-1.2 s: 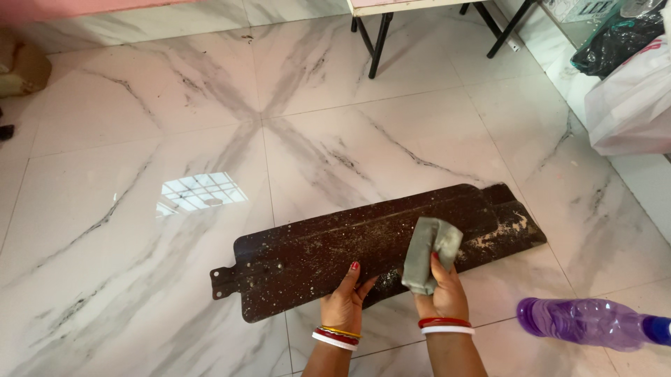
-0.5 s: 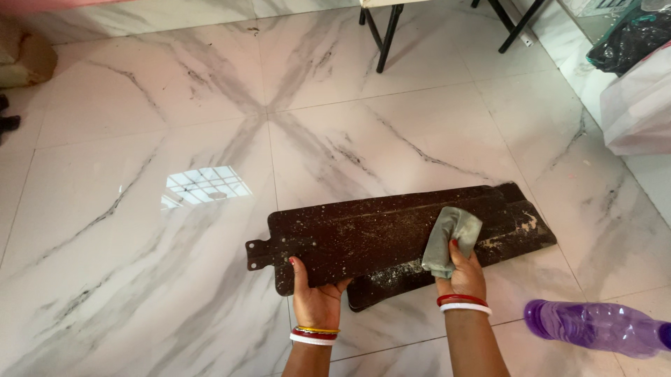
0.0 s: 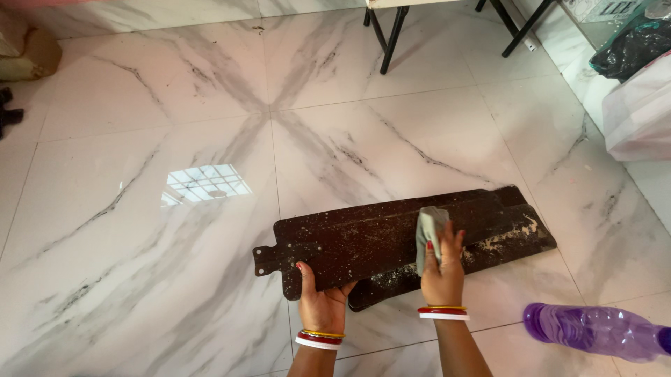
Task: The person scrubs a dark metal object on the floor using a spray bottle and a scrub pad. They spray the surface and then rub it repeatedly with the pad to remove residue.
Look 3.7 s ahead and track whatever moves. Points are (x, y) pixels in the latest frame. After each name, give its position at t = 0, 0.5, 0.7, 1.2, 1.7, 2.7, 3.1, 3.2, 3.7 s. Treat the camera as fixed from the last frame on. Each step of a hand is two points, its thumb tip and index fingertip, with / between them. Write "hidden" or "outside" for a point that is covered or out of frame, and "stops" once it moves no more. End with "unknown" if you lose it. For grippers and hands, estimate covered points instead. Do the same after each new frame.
dark brown metal fan blade: (384, 238) (395, 237) (398, 236) (399, 235) (402, 233) (406, 233) (406, 233) (410, 231) (413, 237)
grey-green scrub pad: (432, 238) (356, 255) (382, 243) (402, 236) (354, 253) (355, 260) (372, 244) (355, 236) (375, 212)
left hand: (299, 262)/(321, 244) (327, 260)/(353, 249) (321, 267)/(343, 249) (292, 254)/(335, 242) (298, 258)/(338, 247) (300, 262)/(336, 250) (312, 255)/(320, 236) (324, 257)/(328, 238) (337, 270)/(328, 243)
right hand: (428, 249)/(444, 222) (360, 283)/(352, 261) (386, 268)/(380, 240) (399, 259)/(399, 234) (363, 280)/(354, 256) (364, 283)/(350, 259) (375, 263)/(367, 238) (359, 255)/(350, 230) (379, 234)/(370, 214)

